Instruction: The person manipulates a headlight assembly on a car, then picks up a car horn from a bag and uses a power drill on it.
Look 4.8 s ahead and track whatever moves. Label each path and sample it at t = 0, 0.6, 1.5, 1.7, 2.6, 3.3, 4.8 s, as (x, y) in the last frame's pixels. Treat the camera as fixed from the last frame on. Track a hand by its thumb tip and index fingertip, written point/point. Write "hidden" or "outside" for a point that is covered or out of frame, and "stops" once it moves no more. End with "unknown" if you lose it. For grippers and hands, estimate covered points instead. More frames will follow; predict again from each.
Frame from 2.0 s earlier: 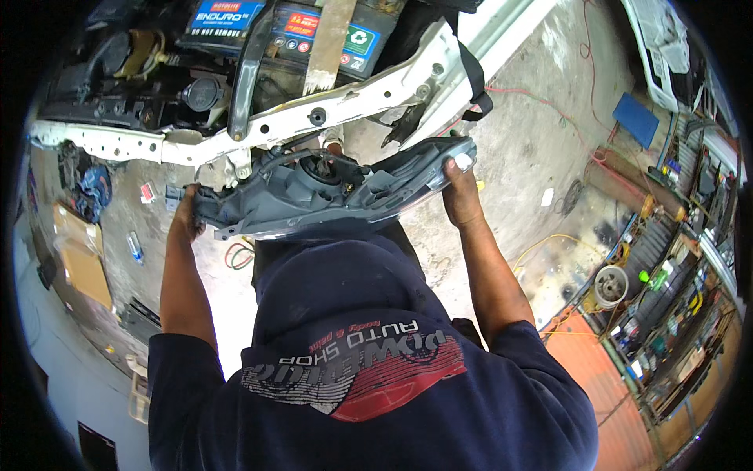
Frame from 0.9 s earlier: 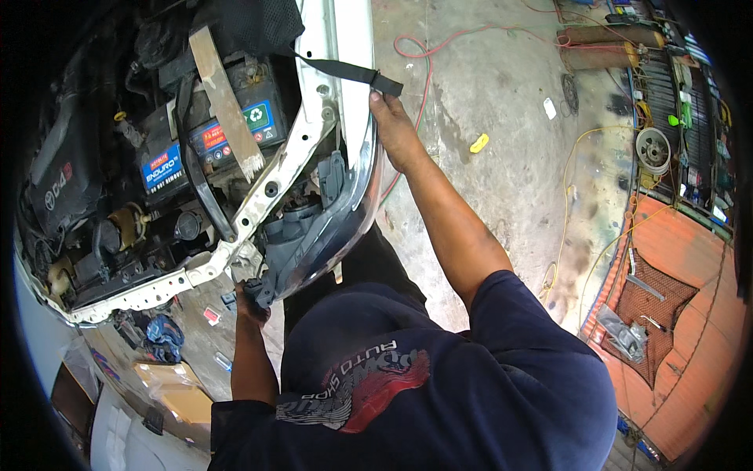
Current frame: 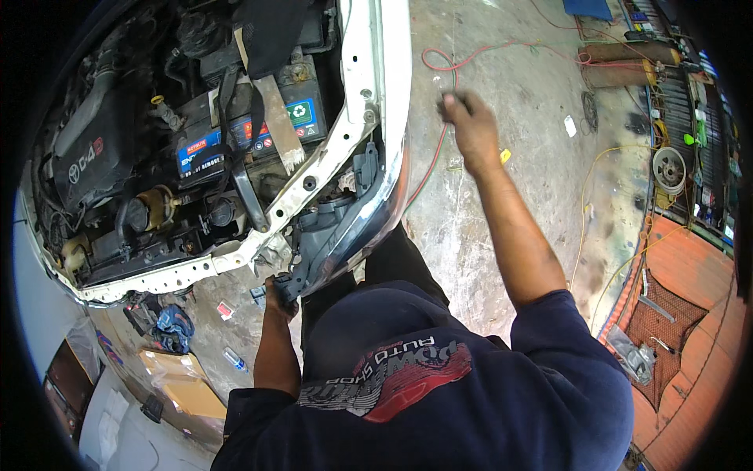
headlight assembly: (351, 226) (345, 224) (351, 231) (360, 227) (367, 231) (356, 228) (345, 220)
left hand: (272, 274)/(287, 276) (271, 276)/(282, 278) (270, 278)/(285, 281) (268, 277)/(282, 282) (274, 283)/(289, 285) (269, 279)/(283, 281) (254, 275)/(279, 274)
right hand: (442, 100)/(438, 99) (407, 161)/(388, 170) (421, 166)/(398, 169) (422, 166)/(403, 166) (422, 159)/(406, 156) (416, 160)/(399, 159) (413, 142)/(394, 152)

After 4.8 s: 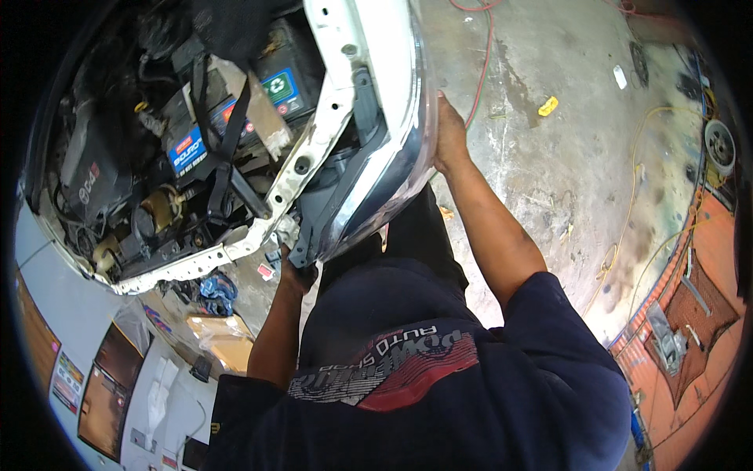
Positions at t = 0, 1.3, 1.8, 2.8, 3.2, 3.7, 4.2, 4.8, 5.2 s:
headlight assembly: (371, 183) (364, 189) (376, 186) (356, 182) (357, 176) (361, 179) (354, 189) (388, 126) (388, 126)
left hand: (283, 242)/(307, 239) (298, 235)/(311, 238) (289, 236)/(315, 233) (318, 232)/(291, 227) (318, 227)/(292, 221) (316, 230)/(299, 231) (308, 252)/(291, 250) (351, 139)/(326, 97) (373, 119)/(351, 66)
right hand: (440, 95)/(420, 106) (363, 104)/(433, 42) (363, 97)/(439, 32) (378, 68)/(405, 16) (378, 68)/(415, 18) (371, 67)/(411, 14) (419, 88)/(445, 38) (464, 152)/(461, 150) (435, 154)/(432, 151)

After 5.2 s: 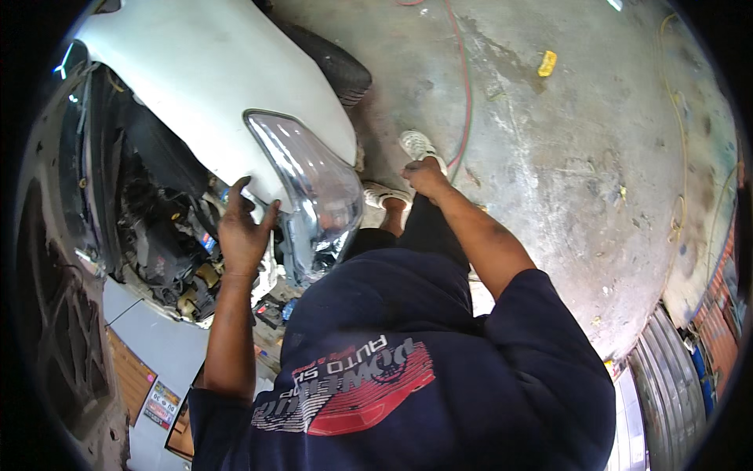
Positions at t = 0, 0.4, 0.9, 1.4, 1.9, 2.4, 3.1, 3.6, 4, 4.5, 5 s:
left hand: (274, 206)/(245, 181) (254, 201)/(199, 191) (241, 131)/(191, 114) (227, 126)/(205, 117) (221, 127)/(200, 120) (214, 129)/(196, 124) (211, 129)/(198, 123) (212, 126)/(201, 120) (209, 133)/(198, 128) (202, 127)/(192, 124) (203, 135)/(193, 132)
right hand: (402, 175)/(405, 170) (380, 169)/(375, 151) (378, 137)/(381, 130) (352, 121)/(357, 132) (366, 130)/(356, 144) (351, 130)/(340, 143) (358, 115)/(347, 127) (354, 112)/(353, 122) (349, 111)/(348, 122) (364, 96)/(361, 106) (381, 68)/(379, 78)

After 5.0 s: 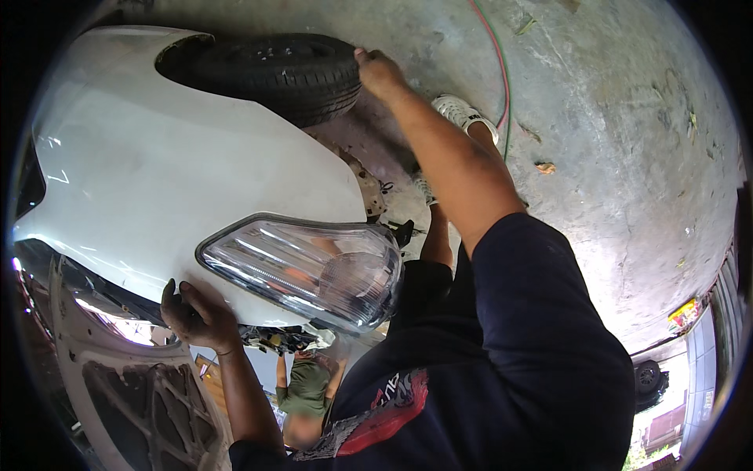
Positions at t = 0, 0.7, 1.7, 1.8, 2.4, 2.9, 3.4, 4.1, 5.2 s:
left hand: (179, 284)/(170, 281) (184, 285)/(176, 280) (185, 269)/(174, 266) (173, 251)/(160, 248) (327, 357)/(316, 352) (382, 354)/(372, 350) (407, 338)/(405, 329) (327, 387)/(289, 370) (539, 344)/(525, 343)
right hand: (357, 52)/(365, 62) (303, 103)/(319, 109) (388, 126)/(397, 124) (439, 165)/(445, 161) (456, 274)/(466, 268) (360, 183)/(369, 168) (369, 241)/(369, 214) (314, 385)/(303, 366) (97, 237)/(87, 230)

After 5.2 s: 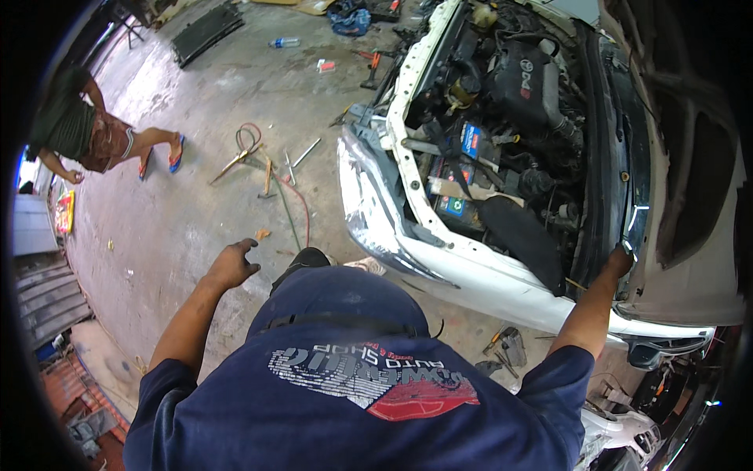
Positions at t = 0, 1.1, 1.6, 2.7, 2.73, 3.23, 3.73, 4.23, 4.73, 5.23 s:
black bag with strap: (521, 235) (537, 202) (537, 224) stops
left hand: (256, 266)/(253, 242) (276, 304)/(271, 288) (405, 269)/(411, 233) (262, 199)/(262, 213) (265, 197)/(266, 212) (344, 123)/(342, 140) (363, 129)/(353, 145) (305, 177)/(294, 178) (295, 257)/(286, 261) (273, 302)/(266, 303)
right hand: (620, 243)/(630, 249) (544, 231)/(554, 216) (478, 281)/(496, 241) (427, 264)/(428, 225) (428, 265)/(429, 226) (428, 271)/(430, 231) (427, 270)/(432, 231) (424, 264)/(435, 225) (429, 259)/(440, 221) (431, 271)/(442, 233)

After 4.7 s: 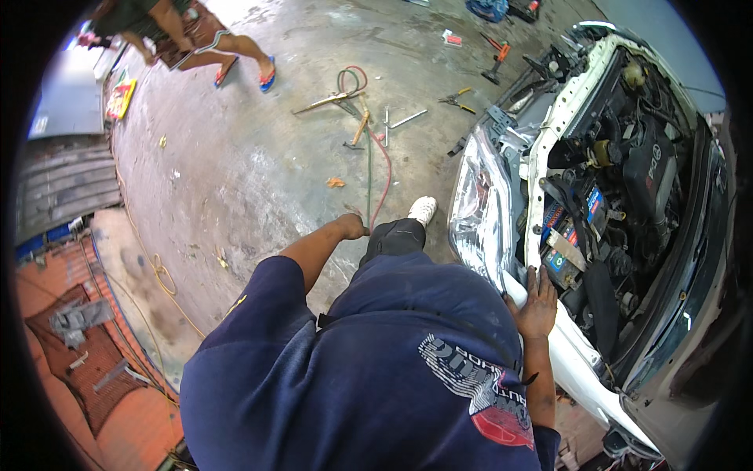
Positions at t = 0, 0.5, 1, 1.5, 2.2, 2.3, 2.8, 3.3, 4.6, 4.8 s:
black bag with strap: (600, 300) (600, 300) (600, 300) (600, 300) (620, 280) (615, 250) hidden (340, 33) outside outside
flat wooden plank: (567, 250) (567, 250) (567, 250) (567, 250) (592, 242) (633, 265) (618, 40) (527, 80) outside outside
left hand: (369, 234)/(356, 233) (329, 270)/(319, 267) (303, 259)/(300, 254) (230, 216)/(230, 215) (278, 177)/(273, 179) (277, 165)/(273, 166) (340, 85)/(348, 29) (307, 57)/(315, 41) outside/(300, 2) outside
right hand: (509, 296)/(534, 267) (505, 306)/(533, 281) (459, 322)/(479, 304) (537, 281)/(558, 280) (591, 260)/(608, 253) (622, 262)/(643, 264) (594, 3)/(624, 13) (523, 56)/(525, 57) outside outside

